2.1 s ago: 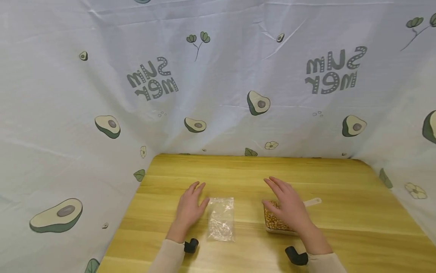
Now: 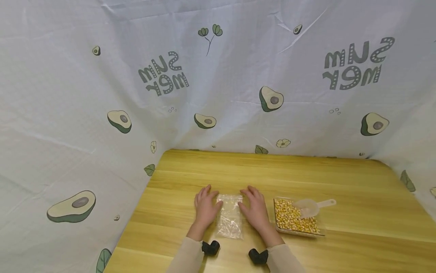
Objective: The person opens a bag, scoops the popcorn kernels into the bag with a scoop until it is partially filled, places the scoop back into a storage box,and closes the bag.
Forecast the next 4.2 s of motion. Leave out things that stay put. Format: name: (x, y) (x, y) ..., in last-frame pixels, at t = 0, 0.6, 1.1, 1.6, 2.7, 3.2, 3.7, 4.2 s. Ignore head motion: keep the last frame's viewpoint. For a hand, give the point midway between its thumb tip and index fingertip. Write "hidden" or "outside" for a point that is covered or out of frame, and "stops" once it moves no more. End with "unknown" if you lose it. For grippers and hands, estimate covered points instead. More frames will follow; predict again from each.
clear plastic zip bag: (230, 216) (230, 217) (230, 219) (231, 220) (241, 205) (246, 203) (249, 205) (249, 206)
left hand: (229, 199) (228, 201) (229, 203) (236, 199) (247, 188) (256, 193) stops
right hand: (248, 198) (249, 202) (249, 204) (245, 200) (258, 191) (260, 191) (258, 191) (257, 195)

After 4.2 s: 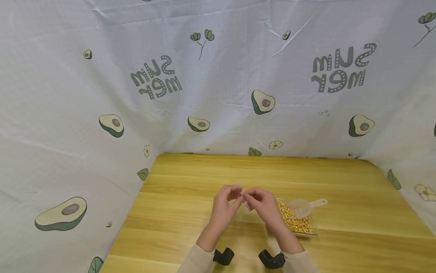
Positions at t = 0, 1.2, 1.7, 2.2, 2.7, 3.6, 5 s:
left hand: (252, 195) (251, 196) (249, 196) (250, 195) (241, 193) (247, 191) (243, 192)

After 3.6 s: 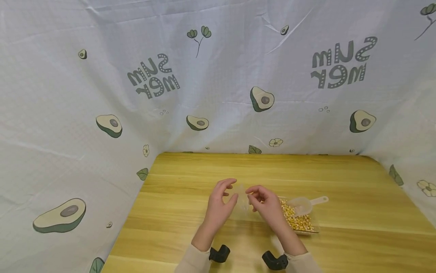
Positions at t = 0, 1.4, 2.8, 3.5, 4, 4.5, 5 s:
right hand: (255, 196) (255, 199) (262, 191) (259, 198) (258, 199) (257, 197) (259, 194)

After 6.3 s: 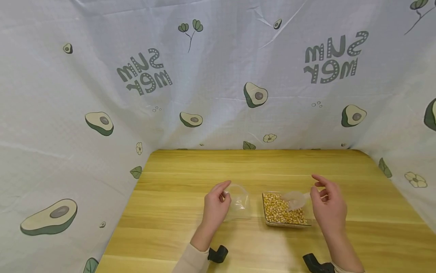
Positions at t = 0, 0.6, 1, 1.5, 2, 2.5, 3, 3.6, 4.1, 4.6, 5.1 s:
clear storage box of popcorn kernels: (286, 209) (286, 209) (286, 209) (286, 209) (285, 209) (279, 204) stops
right hand: (323, 183) (330, 201) (317, 206) (316, 209) (315, 209) (307, 203) (317, 197) (318, 188) (315, 193) (313, 198) (312, 201)

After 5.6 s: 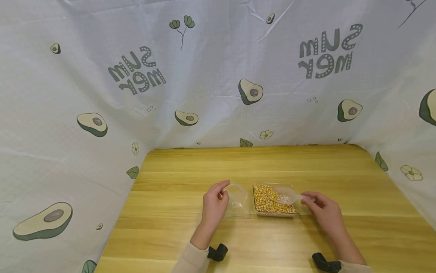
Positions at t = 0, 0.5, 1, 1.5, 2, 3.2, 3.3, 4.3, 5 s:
translucent plastic scoop: (286, 196) (286, 196) (286, 196) (286, 196) (287, 195) (267, 185) (264, 185) (250, 184) (252, 186)
right hand: (312, 197) (311, 198) (314, 198) (315, 198) (317, 198) (301, 187) (298, 186) (283, 183) (280, 182)

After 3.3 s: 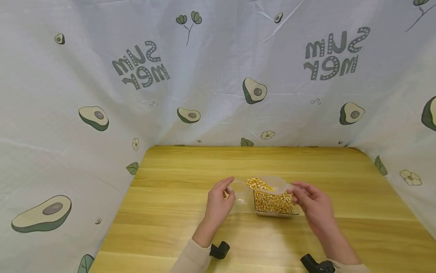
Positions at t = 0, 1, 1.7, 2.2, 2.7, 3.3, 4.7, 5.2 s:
clear plastic zip bag: (240, 198) (242, 200) (243, 201) (241, 200) (242, 198) (248, 188) (241, 193) (240, 192)
translucent plastic scoop: (270, 184) (255, 184) (257, 186) (257, 186) (266, 183) (284, 189) (294, 198) (291, 198)
left hand: (241, 186) (243, 185) (245, 186) (244, 185) (245, 184) (249, 178) (241, 185) (240, 185)
right hand: (301, 187) (286, 183) (282, 183) (284, 183) (298, 182) (315, 191) (325, 200) (320, 200)

